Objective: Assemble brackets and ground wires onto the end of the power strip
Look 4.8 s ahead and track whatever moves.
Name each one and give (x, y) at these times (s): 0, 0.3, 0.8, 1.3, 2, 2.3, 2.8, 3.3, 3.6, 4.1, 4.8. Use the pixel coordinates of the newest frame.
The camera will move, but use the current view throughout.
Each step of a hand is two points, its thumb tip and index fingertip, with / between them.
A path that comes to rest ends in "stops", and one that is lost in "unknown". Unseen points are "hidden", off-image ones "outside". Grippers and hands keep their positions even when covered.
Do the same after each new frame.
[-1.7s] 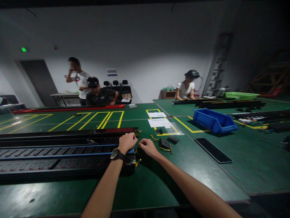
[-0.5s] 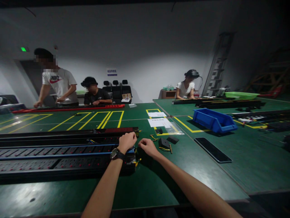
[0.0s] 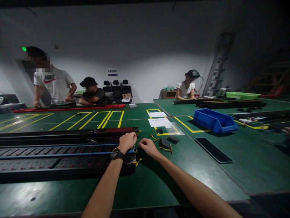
left hand: (135, 137)/(135, 138) (136, 137)/(135, 138) (137, 137)/(136, 138) (138, 142)/(136, 144) (141, 164)/(137, 159) (138, 163)/(136, 162) (137, 162)/(137, 163) (137, 162)/(136, 163) (138, 161)/(137, 163) (137, 159)/(137, 156) (136, 159)/(139, 156)
right hand: (140, 145)/(139, 146) (140, 145)/(139, 146) (142, 140)/(142, 142) (160, 136)/(159, 137) (159, 139)/(158, 138) (156, 141)/(154, 140) (146, 145)/(145, 146) (138, 152)/(139, 153) (138, 153)/(139, 154) (138, 149)/(140, 153) (139, 151)/(136, 150)

